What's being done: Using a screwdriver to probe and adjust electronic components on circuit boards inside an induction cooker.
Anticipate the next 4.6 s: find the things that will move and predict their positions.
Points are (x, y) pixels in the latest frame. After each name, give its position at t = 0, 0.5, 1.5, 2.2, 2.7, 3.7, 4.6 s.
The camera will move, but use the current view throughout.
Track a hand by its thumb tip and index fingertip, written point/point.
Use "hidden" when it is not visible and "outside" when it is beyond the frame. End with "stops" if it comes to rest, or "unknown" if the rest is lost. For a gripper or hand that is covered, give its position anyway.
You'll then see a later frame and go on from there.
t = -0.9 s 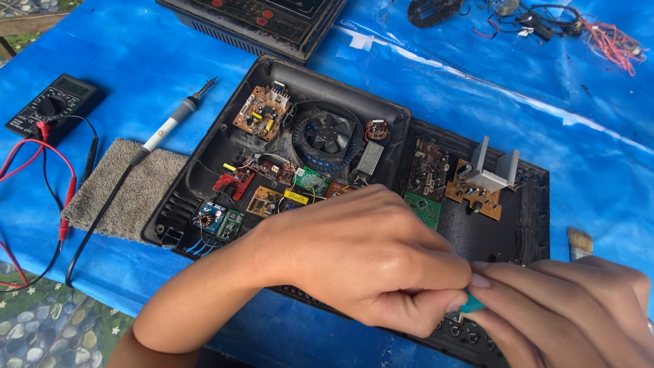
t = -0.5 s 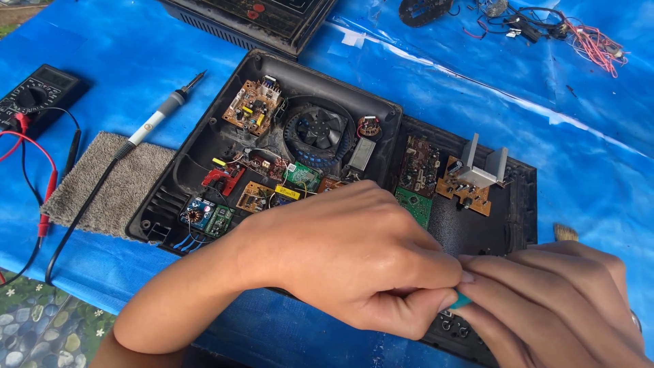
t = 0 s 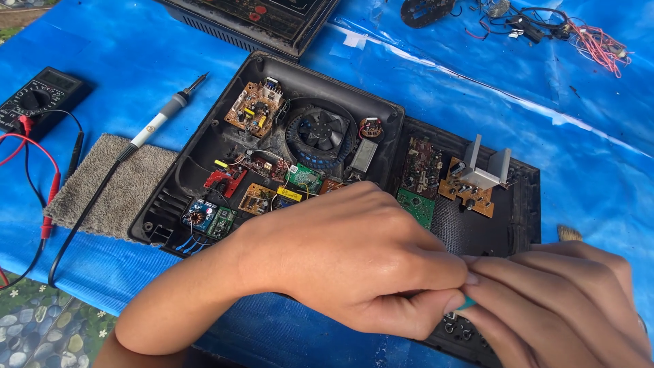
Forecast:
teal-handled screwdriver: (465, 303) (464, 293) (463, 293) (457, 302) (462, 314) (457, 303) (418, 296)
left hand: (454, 292)/(406, 279) (446, 266)/(403, 267) (450, 285)/(410, 268) (428, 279)/(399, 281) (446, 302)/(406, 290) (436, 279)/(395, 280) (462, 304)/(406, 281)
right hand: (469, 303)/(463, 277) (466, 293)/(462, 266) (463, 298)/(461, 268) (467, 306)/(454, 276) (469, 311)/(461, 285) (459, 296)/(454, 276) (451, 297)/(456, 278)

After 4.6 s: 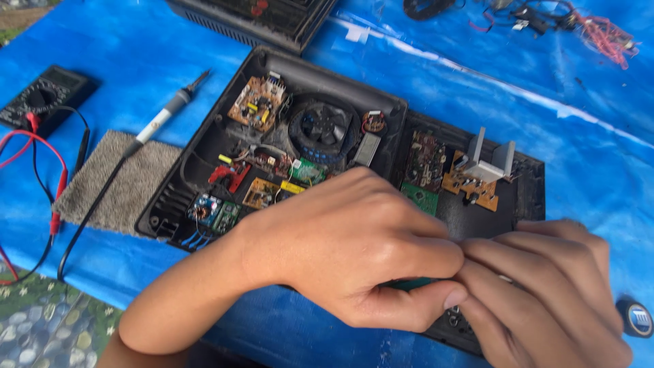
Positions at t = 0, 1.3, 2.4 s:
left hand: (459, 288)/(404, 268) (468, 287)/(437, 274) (453, 254)/(436, 236)
right hand: (450, 285)/(454, 267) (461, 281)/(454, 270) (447, 263)/(453, 249)

